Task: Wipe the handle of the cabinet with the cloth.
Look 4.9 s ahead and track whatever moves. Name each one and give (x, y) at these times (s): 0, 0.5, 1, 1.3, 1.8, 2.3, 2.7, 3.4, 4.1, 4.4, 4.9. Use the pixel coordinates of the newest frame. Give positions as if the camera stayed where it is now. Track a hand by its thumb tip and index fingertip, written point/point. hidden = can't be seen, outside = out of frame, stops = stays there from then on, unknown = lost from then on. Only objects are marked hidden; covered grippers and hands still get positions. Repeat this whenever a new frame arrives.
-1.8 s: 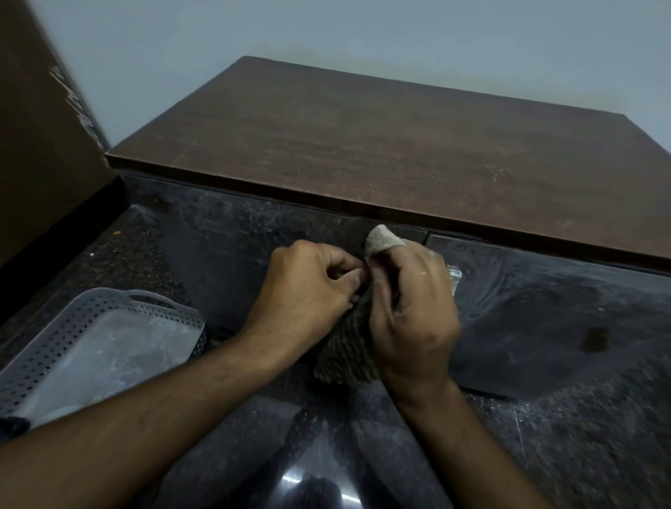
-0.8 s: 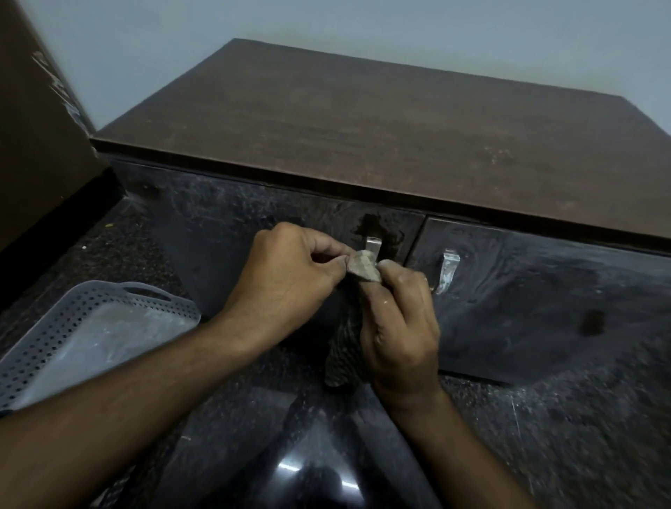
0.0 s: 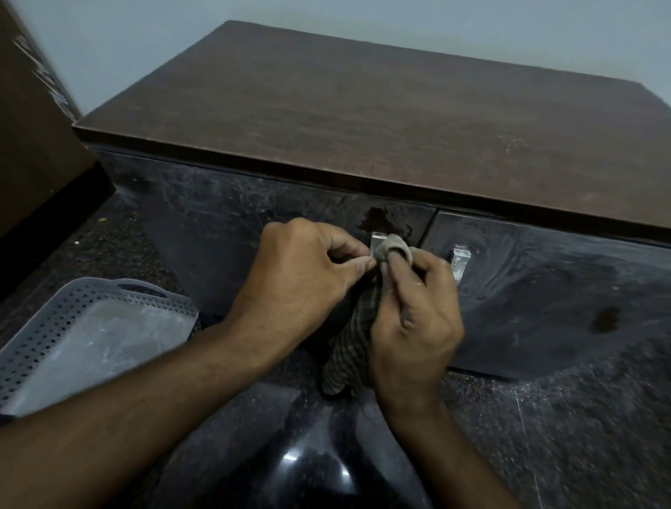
striped grey-green cloth: (361, 320) (366, 327) (370, 318) (371, 306) (366, 309) (382, 311) (381, 305) (348, 325) (352, 318) (325, 315) (329, 327)
left hand: (379, 257)/(376, 251) (377, 259)/(375, 251) (376, 258)/(374, 250) (376, 255)/(373, 249) (377, 258)/(376, 248) (376, 256)/(374, 257) (375, 255)/(373, 263) (318, 231)/(320, 234) (323, 229)/(324, 232) (312, 229)/(312, 232) (315, 236)/(315, 240)
right hand: (397, 268)/(400, 248) (399, 270)/(397, 260) (421, 262)/(410, 269) (429, 235)/(417, 245) (391, 236)/(396, 220) (434, 236)/(429, 217) (434, 221)/(420, 208) (357, 242)/(355, 231) (379, 280)/(394, 256) (353, 257)/(349, 237) (344, 269)/(338, 261)

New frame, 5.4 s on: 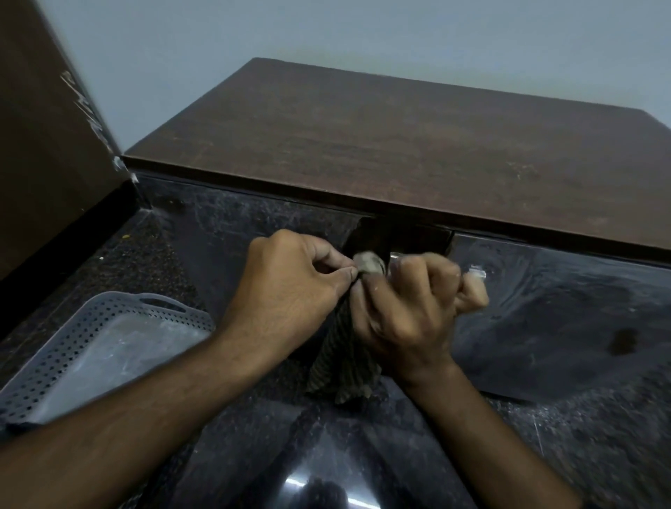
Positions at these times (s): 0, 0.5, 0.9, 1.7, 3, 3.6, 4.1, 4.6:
striped grey-green cloth: (342, 336) (351, 333) (376, 345) (368, 355) (372, 332) (366, 359) (341, 369) (342, 367)
left hand: (358, 262)/(358, 266) (357, 258)/(359, 260) (373, 272)/(374, 265) (385, 274)/(390, 263) (374, 270)/(381, 261) (374, 269)/(379, 260) (343, 259)/(351, 246) (348, 257)/(357, 245)
right hand: (373, 270)/(380, 287) (384, 267)/(386, 256) (420, 302)/(423, 289) (401, 305)/(395, 285) (413, 273)/(415, 265) (391, 311)/(397, 316) (350, 293)/(346, 280) (372, 319)/(370, 314)

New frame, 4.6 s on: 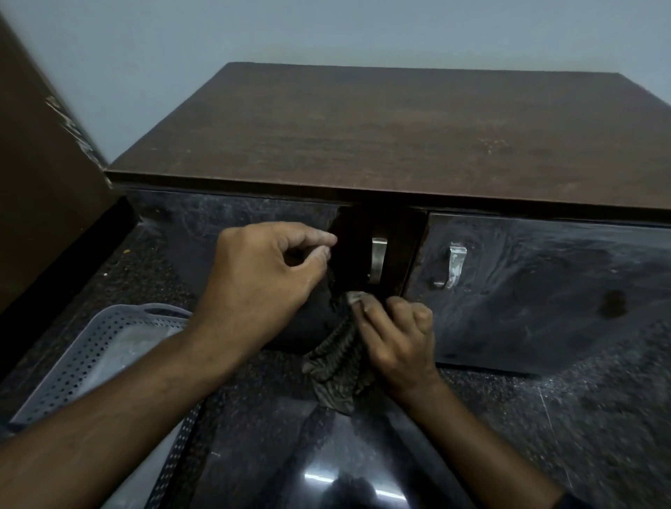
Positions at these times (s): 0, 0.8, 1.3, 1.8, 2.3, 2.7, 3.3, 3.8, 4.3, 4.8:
striped grey-green cloth: (340, 355) (374, 324) (376, 338) (357, 329) (362, 334) (358, 345) (361, 347) (366, 317) (361, 350) (340, 302)
left hand: (330, 247)/(337, 234) (363, 278)/(373, 257) (354, 273)/(375, 252) (334, 300)/(387, 268) (336, 292)/(378, 255) (335, 293)/(375, 258) (346, 288)/(366, 268) (345, 280)/(369, 257) (319, 259)/(343, 238) (295, 248)/(325, 227)
right hand: (365, 307)/(363, 302) (421, 257)/(409, 247) (411, 277)/(406, 262) (378, 286)/(373, 262) (399, 282)/(390, 267) (391, 293)/(377, 282) (394, 301)/(387, 289) (399, 265)/(398, 241) (386, 310)/(383, 293) (392, 233)/(384, 219)

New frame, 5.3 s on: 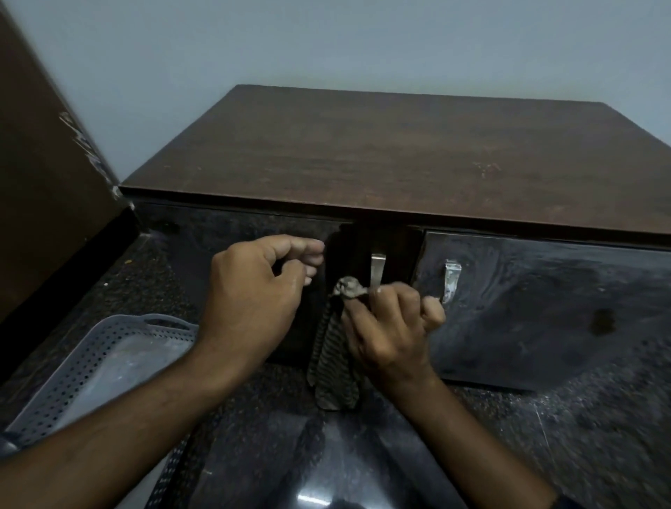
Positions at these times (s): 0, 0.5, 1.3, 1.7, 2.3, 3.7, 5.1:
striped grey-green cloth: (334, 346) (372, 334) (369, 360) (373, 334) (359, 361) (421, 348) (432, 335)
left hand: (290, 261)/(322, 242) (331, 288)/(354, 267) (319, 284)/(351, 261) (330, 285)/(361, 263) (322, 283)/(357, 269) (415, 295)/(436, 269) (412, 280)/(434, 257)
right hand: (356, 298)/(356, 298) (425, 286)/(411, 282) (409, 308)/(388, 304) (396, 285)/(390, 264) (393, 319)/(386, 311) (464, 303)/(464, 282) (467, 285)/(465, 272)

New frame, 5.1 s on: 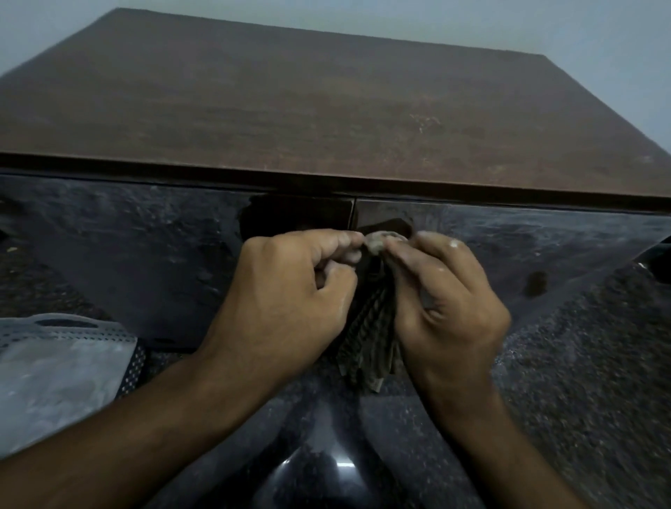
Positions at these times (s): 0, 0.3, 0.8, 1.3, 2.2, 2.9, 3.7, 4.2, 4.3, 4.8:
striped grey-green cloth: (370, 317) (363, 332) (361, 343) (360, 349) (379, 326) (382, 315) (372, 338) (352, 335) (346, 335) (347, 329)
left hand: (342, 259)/(368, 229) (351, 280)/(379, 243) (344, 285)/(366, 250) (355, 296)/(381, 245) (356, 303)/(383, 248) (354, 293)/(378, 242) (346, 291)/(372, 240) (321, 276)/(346, 241) (318, 274)/(341, 239) (304, 248)/(336, 206)
right hand: (406, 259)/(404, 245) (387, 281)/(388, 269) (395, 295)/(401, 292) (390, 298)/(391, 292) (416, 265)/(419, 255) (433, 246)/(430, 246) (406, 290)/(396, 267) (372, 246)/(379, 220) (377, 265)/(369, 244) (369, 261)/(355, 255)

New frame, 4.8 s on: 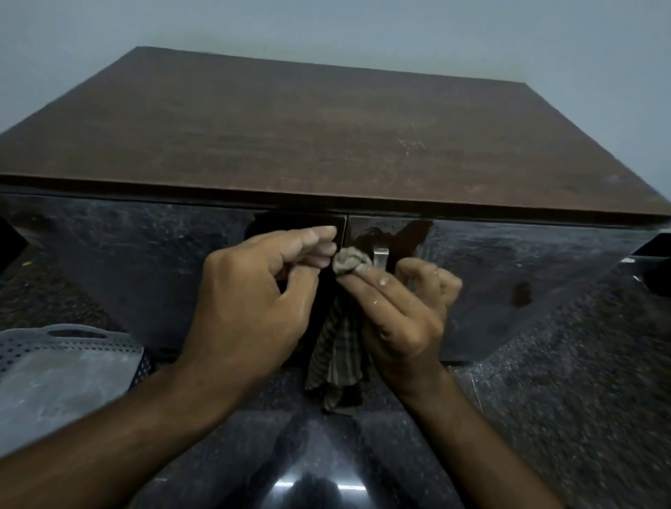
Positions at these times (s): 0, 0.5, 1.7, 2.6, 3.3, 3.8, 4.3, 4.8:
striped grey-green cloth: (341, 334) (356, 309) (369, 338) (339, 334) (373, 339) (358, 345) (369, 346) (373, 341)
left hand: (301, 259)/(330, 221) (293, 256)/(326, 223) (342, 296)/(366, 261) (304, 276)/(335, 244) (337, 299)/(361, 257) (356, 303)/(373, 263) (366, 314)/(379, 259) (358, 310)/(377, 256)
right hand: (361, 271)/(349, 266) (394, 248)/(384, 233) (408, 301)/(399, 283) (363, 282)/(350, 271) (399, 285)/(401, 277) (393, 288)/(396, 272) (396, 287)/(391, 270) (395, 277)/(401, 261)

